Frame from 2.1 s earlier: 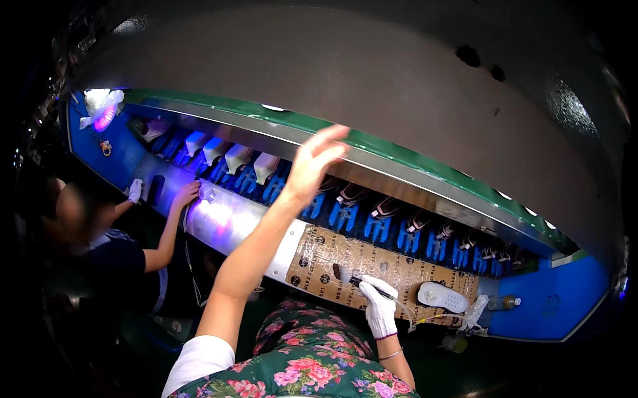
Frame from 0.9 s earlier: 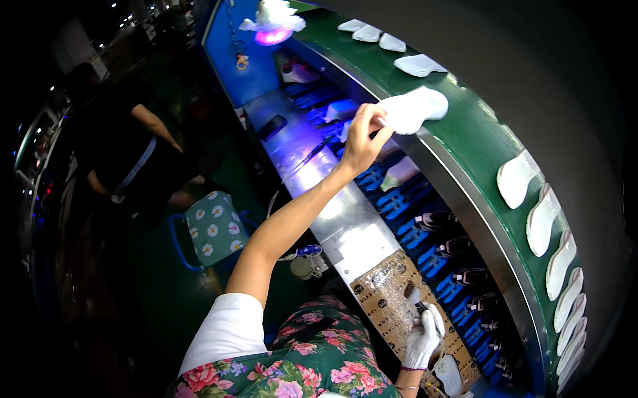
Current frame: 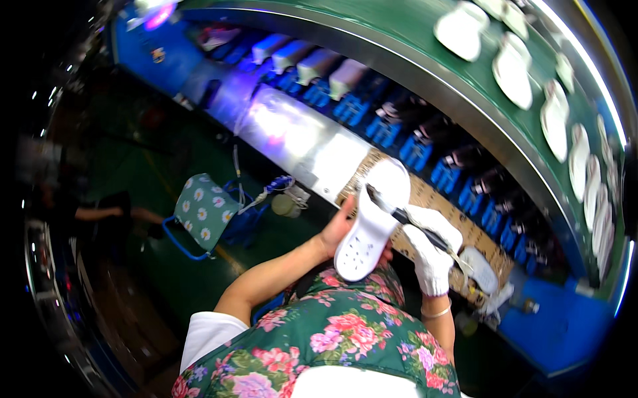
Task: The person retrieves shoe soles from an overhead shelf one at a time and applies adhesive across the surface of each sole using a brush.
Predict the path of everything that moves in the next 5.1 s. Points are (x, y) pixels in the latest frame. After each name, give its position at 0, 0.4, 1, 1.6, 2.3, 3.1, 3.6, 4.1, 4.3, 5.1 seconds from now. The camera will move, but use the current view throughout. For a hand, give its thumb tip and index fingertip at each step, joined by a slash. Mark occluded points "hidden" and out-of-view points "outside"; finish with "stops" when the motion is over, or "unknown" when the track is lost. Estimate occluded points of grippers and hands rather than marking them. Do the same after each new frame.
black-handled glue brush: (401, 215) (437, 201) (395, 214) (412, 220) (411, 209) (411, 212) (416, 213) (410, 210) (397, 229) (391, 234)
white shoe sole: (372, 219) (404, 214) (394, 207) (395, 197) (386, 175) (394, 177) (400, 178) (387, 170) (391, 170) (377, 153)
left hand: (344, 192)/(393, 222) (373, 190)/(419, 200) (363, 186)/(407, 194) (366, 177)/(401, 181) (361, 166)/(392, 151) (370, 170)/(403, 156) (377, 171)/(404, 165) (337, 166)/(412, 175) (344, 163)/(414, 182) (339, 139)/(400, 175)
right hand: (405, 231)/(410, 221) (430, 214)/(440, 202) (392, 240)/(392, 227) (415, 237)/(417, 232) (415, 225)/(418, 217) (421, 228)/(426, 210) (423, 224)/(429, 212) (411, 226)/(416, 219) (395, 242)/(401, 233) (392, 250)/(399, 241)

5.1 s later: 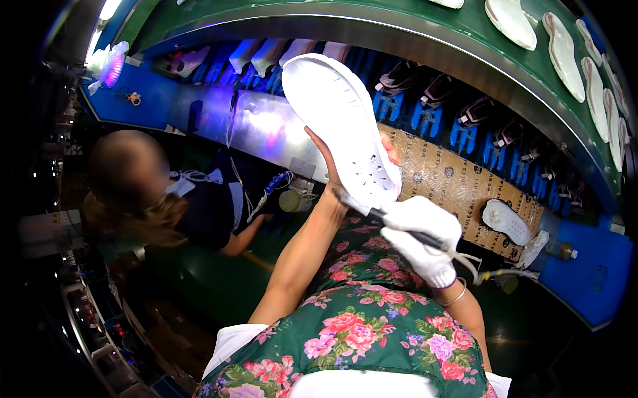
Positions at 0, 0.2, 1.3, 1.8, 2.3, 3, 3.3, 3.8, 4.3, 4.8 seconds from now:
black-handled glue brush: (381, 215) (382, 211) (363, 219) (371, 222) (409, 181) (407, 193) (422, 165) (400, 178) (407, 175) (375, 212)
white shoe sole: (344, 131) (354, 124) (402, 172) (395, 171) (386, 168) (383, 174) (397, 170) (403, 155) (379, 141) (365, 130)
left hand: (307, 127)/(380, 146) (308, 123)/(387, 140) (418, 144)/(412, 162) (422, 152)/(406, 156) (383, 161)/(405, 156) (343, 172)/(392, 158) (360, 172)/(411, 160) (370, 164)/(419, 155) (339, 141)/(400, 126) (323, 134)/(403, 132)
right hand: (386, 231)/(390, 221) (382, 227)/(380, 218) (372, 241)/(360, 232) (379, 239)/(374, 232) (415, 193)/(416, 181) (409, 211)/(415, 201) (423, 196)/(426, 174) (404, 202)/(408, 189) (409, 195)/(414, 182) (378, 229)/(376, 220)

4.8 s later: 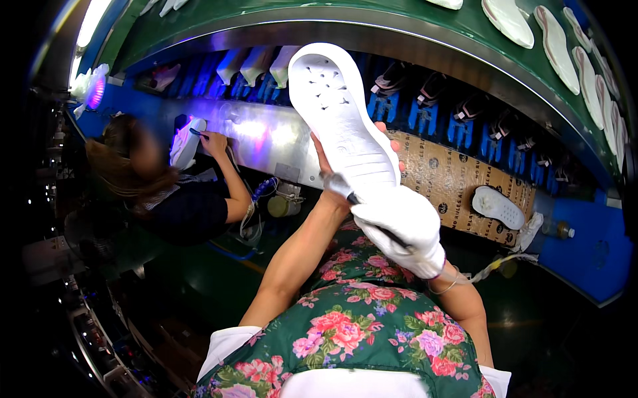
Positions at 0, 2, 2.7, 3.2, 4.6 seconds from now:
black-handled glue brush: (359, 203) (364, 209) (389, 202) (417, 181) (418, 177)
white shoe sole: (345, 124) (404, 129) (361, 148) outside outside
white shoe sole: hidden hidden outside hidden (246, 158)
left hand: (304, 132)/(383, 123) (352, 105)/(411, 124) (329, 142)/(377, 138) outside (181, 152)/(184, 139)
right hand: (364, 220)/(360, 210) (370, 230)/(367, 218) (405, 199)/(406, 186) (425, 187)/(427, 175) (429, 186)/(428, 169)

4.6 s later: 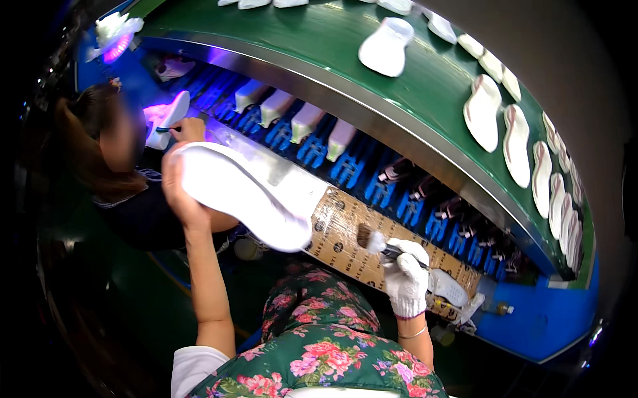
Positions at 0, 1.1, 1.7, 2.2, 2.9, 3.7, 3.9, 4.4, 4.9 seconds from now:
black-handled glue brush: (393, 253) (411, 236) (370, 266) (357, 263) (335, 274) (336, 283) (333, 278) (338, 277) (348, 274)
white shoe sole: (242, 195) (375, 258) (358, 250) (346, 236) (328, 201) (363, 214) (368, 227) (359, 245) (359, 220)
left hand: (181, 163)/(188, 150) (331, 235)/(379, 241) (321, 230)/(361, 225) (297, 212)/(359, 226) (279, 190)/(351, 216) (338, 177)/(377, 208) (360, 192)/(378, 215) (384, 231)/(359, 234) (372, 197)/(364, 208)
right hand: (401, 261)/(402, 248) (402, 254)/(409, 245) (371, 279)/(375, 270) (356, 283)/(358, 273) (337, 292)/(337, 286) (339, 300)/(337, 293) (335, 298)/(327, 289) (337, 292)/(338, 286) (359, 283)/(357, 273)

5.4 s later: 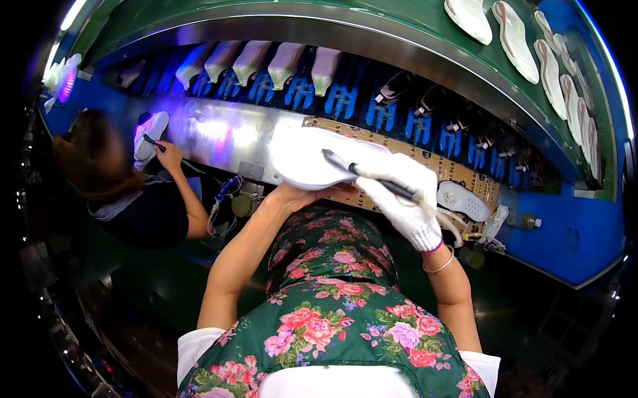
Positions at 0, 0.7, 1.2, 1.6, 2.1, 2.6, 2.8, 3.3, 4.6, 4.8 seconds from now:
black-handled glue brush: (361, 172) (373, 170) (372, 165) (372, 157) (332, 182) (343, 177) (346, 194) (328, 212) (383, 141) (356, 169)
white shoe sole: (334, 159) (345, 155) (349, 158) (341, 147) (324, 117) (323, 105) (329, 111) (367, 116) (345, 143) (328, 144)
left hand: (319, 150)/(345, 146) (302, 155)/(360, 142) (319, 163)/(366, 154) (308, 151)/(361, 140) (288, 130)/(362, 121) (278, 121)/(344, 104) (280, 123)/(345, 102) (297, 109)/(369, 115) (306, 133)/(351, 133) (287, 140)/(336, 135)
right hand: (365, 184)/(364, 172) (378, 189)/(382, 177) (372, 189)/(377, 173) (369, 185)/(372, 169) (340, 199)/(338, 187) (347, 205)/(344, 192) (346, 212)/(345, 200) (335, 228)/(331, 221) (383, 160)/(384, 147) (367, 182)/(368, 170)

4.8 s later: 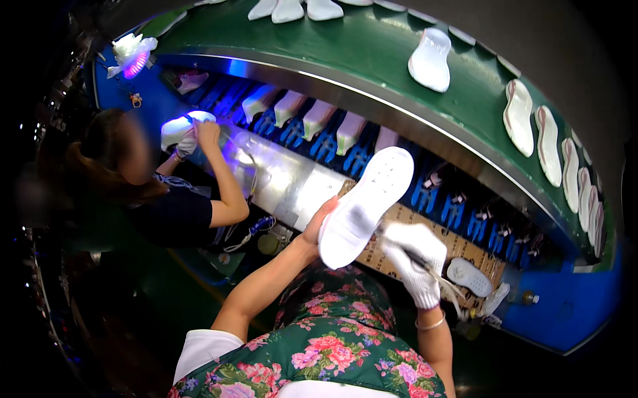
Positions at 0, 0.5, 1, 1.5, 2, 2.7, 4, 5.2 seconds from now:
black-handled glue brush: (387, 232) (399, 239) (385, 238) (406, 231) (416, 224) (390, 242) (359, 249) (350, 265)
white shoe sole: (366, 207) (374, 57) (383, 59) (380, 49) (380, 49) (380, 49) hidden hidden
white shoe sole: (324, 9) (324, 9) (303, 30) (283, 52) (266, 73) (364, 261) (355, 222) (371, 194)
left hand: (332, 196)/(372, 200) (337, 66)/(391, 73) (380, 68)/(369, 46) (317, 26)/(311, 15) (229, 96)/(220, 83) (332, 229)/(381, 260) (318, 197)/(371, 205) (339, 160)/(390, 194)
right hand: (393, 245)/(397, 234) (403, 246)/(406, 236) (390, 246)/(394, 237) (412, 236)/(416, 227) (423, 229)/(424, 219) (390, 257)/(394, 244) (364, 269)/(363, 257) (351, 283)/(349, 272)

